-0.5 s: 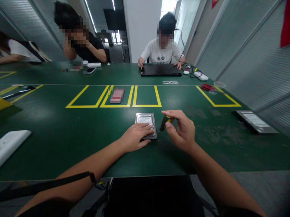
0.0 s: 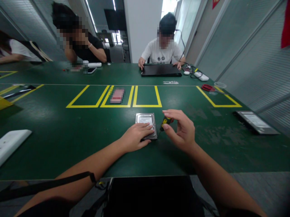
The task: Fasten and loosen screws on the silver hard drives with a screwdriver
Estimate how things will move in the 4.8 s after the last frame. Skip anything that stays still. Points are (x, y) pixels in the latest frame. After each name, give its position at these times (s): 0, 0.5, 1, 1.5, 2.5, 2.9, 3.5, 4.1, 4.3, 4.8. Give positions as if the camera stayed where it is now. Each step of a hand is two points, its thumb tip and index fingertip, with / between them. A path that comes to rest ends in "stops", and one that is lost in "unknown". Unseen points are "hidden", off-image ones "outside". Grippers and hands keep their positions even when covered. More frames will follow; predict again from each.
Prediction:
black and yellow screwdriver: (164, 124) (163, 124) (163, 124) (163, 124) (162, 125) (163, 123) (160, 123) (158, 123) stops
left hand: (150, 141)/(155, 132) (149, 141)/(155, 132) (150, 141)/(155, 132) (149, 141)/(155, 132) (149, 141)/(155, 133) (149, 141)/(156, 138) stops

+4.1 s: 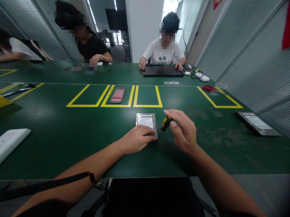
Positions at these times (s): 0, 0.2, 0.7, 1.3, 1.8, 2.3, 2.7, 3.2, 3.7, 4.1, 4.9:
silver hard drive: (147, 126) (147, 126) (147, 126) (147, 126) (147, 126) (147, 126) (146, 126) (147, 127) (148, 129) (152, 134) (155, 138)
left hand: (150, 141)/(157, 139) (150, 141)/(157, 140) (150, 141)/(157, 139) (150, 141)/(157, 139) (149, 141)/(157, 139) (149, 143)/(156, 140) (142, 125)/(146, 124) (133, 120)/(136, 109) (136, 126)/(138, 111) (139, 133)/(140, 115) (141, 139)/(144, 122)
right hand: (171, 123)/(164, 114) (167, 124)/(163, 114) (166, 124)/(164, 114) (165, 125)/(166, 110) (161, 129)/(159, 122) (175, 114)/(175, 109) (175, 121)/(169, 119) (177, 118)/(171, 115) (162, 123)/(163, 116) (147, 147)/(149, 119) (148, 150)/(148, 121)

